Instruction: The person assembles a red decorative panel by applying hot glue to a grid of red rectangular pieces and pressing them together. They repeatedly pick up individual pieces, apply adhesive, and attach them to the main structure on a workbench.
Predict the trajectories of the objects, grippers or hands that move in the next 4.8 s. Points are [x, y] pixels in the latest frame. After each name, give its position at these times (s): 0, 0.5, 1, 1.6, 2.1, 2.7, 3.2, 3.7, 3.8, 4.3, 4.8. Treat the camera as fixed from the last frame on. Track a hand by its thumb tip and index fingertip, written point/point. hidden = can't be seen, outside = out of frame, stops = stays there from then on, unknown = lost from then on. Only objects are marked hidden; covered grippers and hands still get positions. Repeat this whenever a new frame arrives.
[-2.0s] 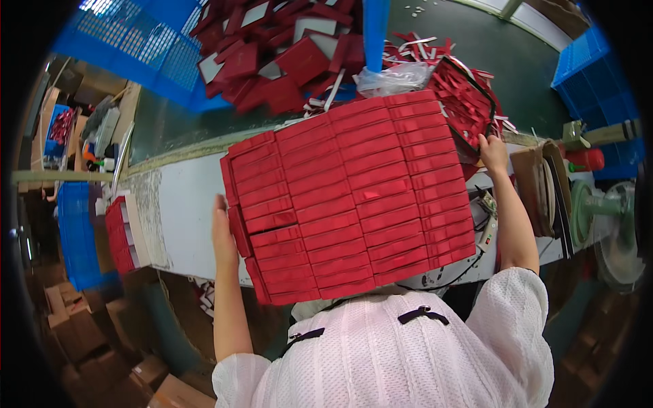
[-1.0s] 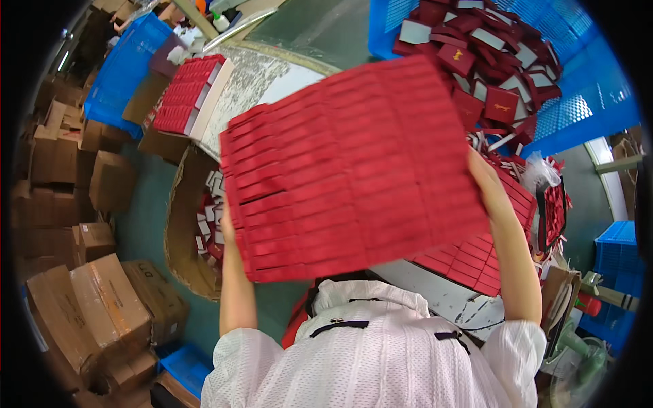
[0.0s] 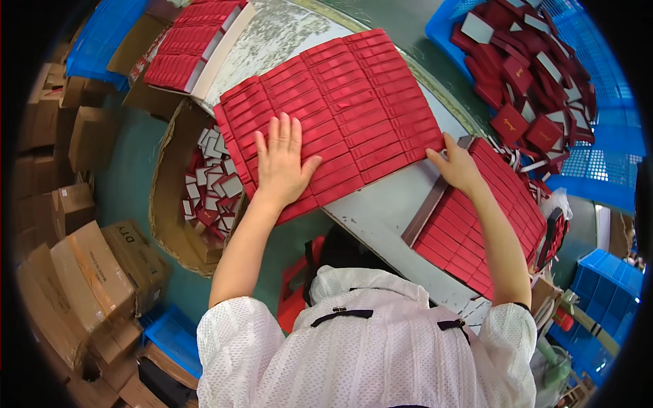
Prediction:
left hand: [313, 154]/[291, 119] [372, 191]/[371, 143] [363, 192]/[372, 161] [394, 186]/[402, 142] [274, 174]/[263, 148] [253, 154]/[257, 149] [258, 151]/[269, 147] [246, 159]/[246, 153] [251, 166]/[253, 161] [256, 166]/[261, 164] [357, 191]/[347, 190]
right hand: [428, 151]/[443, 136] [390, 180]/[404, 145] [391, 153]/[398, 152] [429, 213]/[427, 210] [430, 263]/[428, 259] [426, 261]/[423, 258] stops

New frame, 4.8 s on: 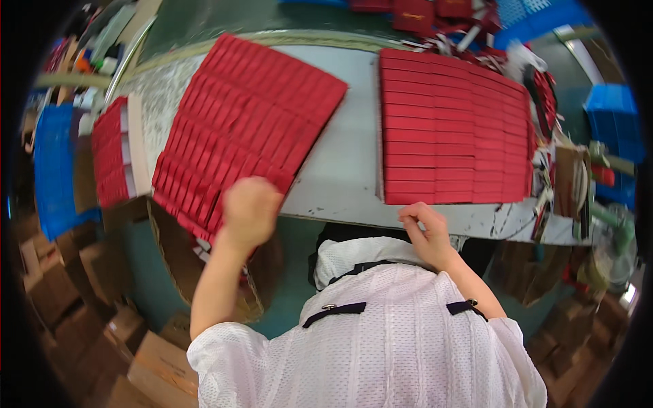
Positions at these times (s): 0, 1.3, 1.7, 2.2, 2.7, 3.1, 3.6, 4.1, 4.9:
tray of plain red boxes: [452, 128] [452, 128] [452, 128] [452, 128] [444, 138] [438, 146] [440, 149] [444, 143] [450, 147]
small black tray of red ribbon bows: [542, 100] [542, 100] [542, 100] [549, 96] [526, 101] [520, 108] [522, 100] [500, 114] [505, 97]
white hot glue gun: [543, 201] [549, 194] [548, 188] [548, 188] [548, 188] [548, 188] [548, 188] [548, 188] [536, 190]
left hand: [281, 192]/[272, 197] [379, 159]/[365, 127] [378, 173]/[356, 149] [369, 169]/[341, 144] unknown
right hand: [406, 217]/[402, 215] [527, 202]/[539, 206] [535, 140]/[547, 134] [544, 128]/[547, 126] [523, 151]/[526, 147] [519, 158]/[522, 153] [519, 149]/[521, 140] [506, 174]/[507, 162] [535, 195]/[527, 201]

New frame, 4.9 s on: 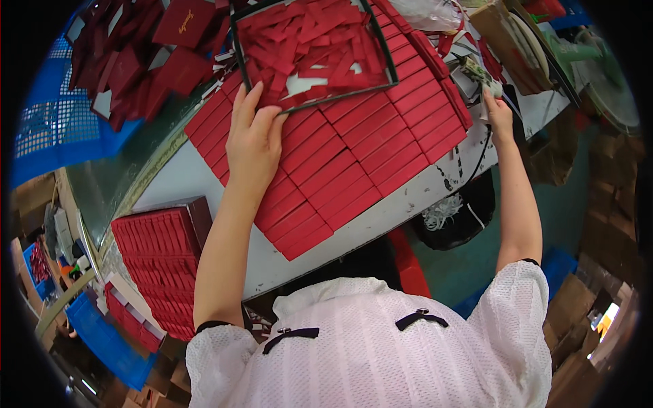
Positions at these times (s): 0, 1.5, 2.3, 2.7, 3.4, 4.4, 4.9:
tray of plain red boxes: [329, 133] [329, 133] [329, 133] [329, 133] [329, 141] [319, 143] [319, 143]
small black tray of red ribbon bows: [311, 49] [338, 60] stops
white hot glue gun: [484, 82] [567, 240] [470, 226] [451, 229] [429, 222] [312, 207] [298, 211]
left hand: [279, 115]/[276, 109] [308, 260]/[306, 240] [308, 262]/[304, 242] [293, 249]/[266, 217] [282, 224]/[264, 202] [279, 229]/[270, 205] [279, 230]/[271, 206]
right hand: [483, 91]/[481, 101] [562, 274]/[550, 233] [459, 272]/[428, 237] [436, 283]/[409, 248] [414, 277]/[391, 242] [291, 242]/[297, 220] [283, 240]/[285, 224]

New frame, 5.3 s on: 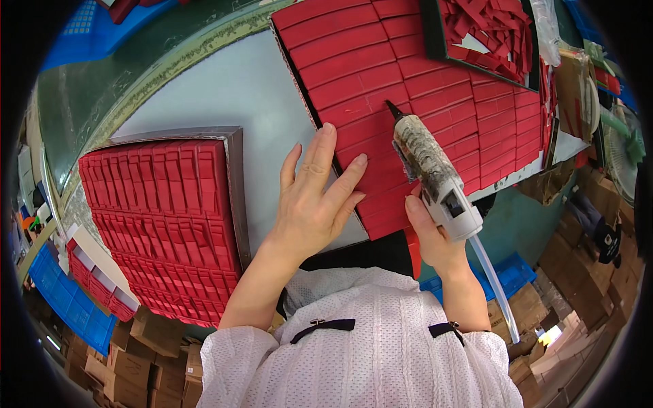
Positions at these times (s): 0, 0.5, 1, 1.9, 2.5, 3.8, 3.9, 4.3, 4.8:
white hot glue gun: [434, 175] [449, 185] [423, 191] [435, 205] [408, 227] [416, 244] [437, 245] [441, 240] [415, 249]
right hand: [400, 206]/[412, 193] [429, 224]/[419, 194] [398, 222]/[411, 212] [411, 228]/[417, 219] [398, 246]/[405, 237] [403, 272]/[409, 251] [429, 280]/[419, 234] [433, 268]/[423, 242] [409, 259]/[421, 256]

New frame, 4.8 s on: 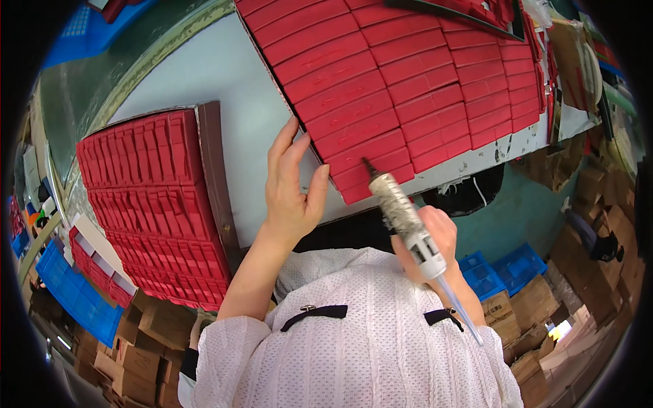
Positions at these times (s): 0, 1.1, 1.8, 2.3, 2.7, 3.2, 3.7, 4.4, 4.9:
white hot glue gun: [406, 222] [555, 61] [553, 77] stops
red ribbon bow: hidden hidden outside [331, 71] [337, 69] [329, 71] [334, 64] [323, 63] [323, 63]
red ribbon bow: hidden hidden hidden hidden hidden hidden hidden outside [337, 69]
left hand: [324, 164]/[308, 132] [311, 172]/[295, 142] outside [289, 73]/[292, 86] [295, 75]/[293, 86] [296, 79]/[287, 90] [294, 84]/[306, 61] [305, 62]/[330, 23] [299, 86]/[303, 99]
right hand: [397, 233]/[409, 228] [548, 49]/[553, 47] outside [413, 47]/[424, 32] [386, 59]/[396, 45] [356, 59]/[394, 47] [375, 52]/[386, 40] outside [441, 68]/[438, 65]

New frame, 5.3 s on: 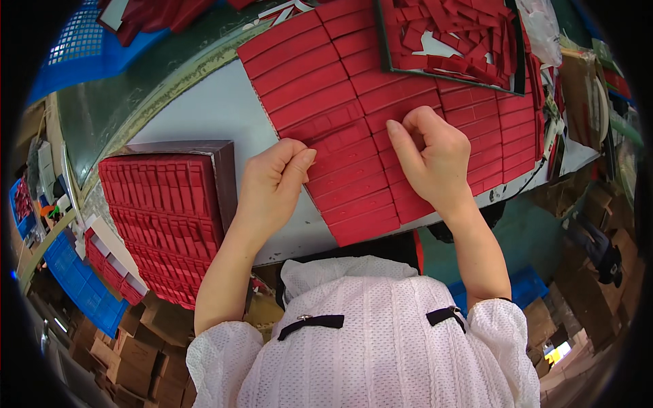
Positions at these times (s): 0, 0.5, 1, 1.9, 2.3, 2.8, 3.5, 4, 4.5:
red ribbon bow: hidden hidden hidden [404, 59] [338, 165] [344, 158] stops
left hand: [312, 152]/[310, 165] [305, 154]/[299, 166] [306, 152]/[295, 157] [351, 51]/[376, 74] [299, 172]/[300, 180] [310, 166]/[304, 174] [313, 166]/[306, 176] [314, 180]/[345, 154] [308, 191]/[323, 155]
right hand: [391, 125]/[409, 134] [365, 132]/[396, 134] [370, 131]/[398, 133] [438, 63]/[445, 69] [415, 126]/[432, 110] [417, 136]/[428, 123] [372, 147]/[402, 124] [411, 105]/[433, 101] [429, 71]/[443, 69]

